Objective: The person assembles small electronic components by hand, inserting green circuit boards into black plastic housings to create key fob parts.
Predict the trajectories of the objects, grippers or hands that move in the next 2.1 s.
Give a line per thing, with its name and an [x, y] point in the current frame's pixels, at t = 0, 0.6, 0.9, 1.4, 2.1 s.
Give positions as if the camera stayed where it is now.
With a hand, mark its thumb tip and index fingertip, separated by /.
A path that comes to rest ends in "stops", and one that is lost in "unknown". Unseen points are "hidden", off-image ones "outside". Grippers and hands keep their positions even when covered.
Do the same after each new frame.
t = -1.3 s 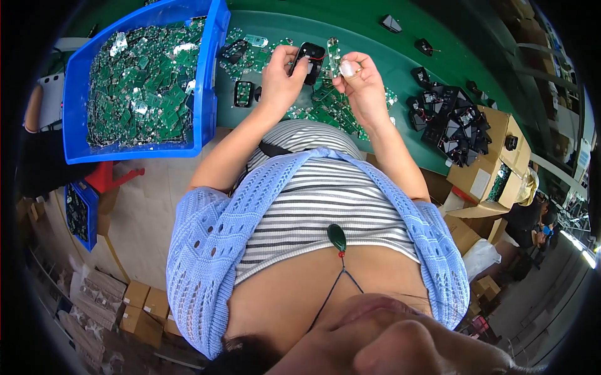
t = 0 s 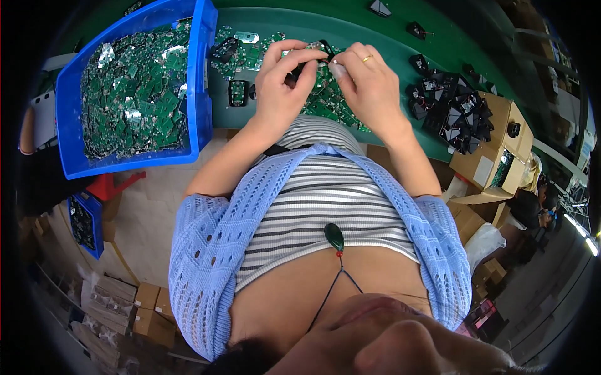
left hand: [314, 63]/[323, 52] [326, 66]/[323, 61] [326, 60]/[326, 42] [325, 66]/[329, 43] [323, 65]/[327, 42]
right hand: [337, 67]/[342, 61] [338, 72]/[340, 66] [347, 75]/[350, 69] [346, 77]/[348, 71] [341, 79]/[343, 60]

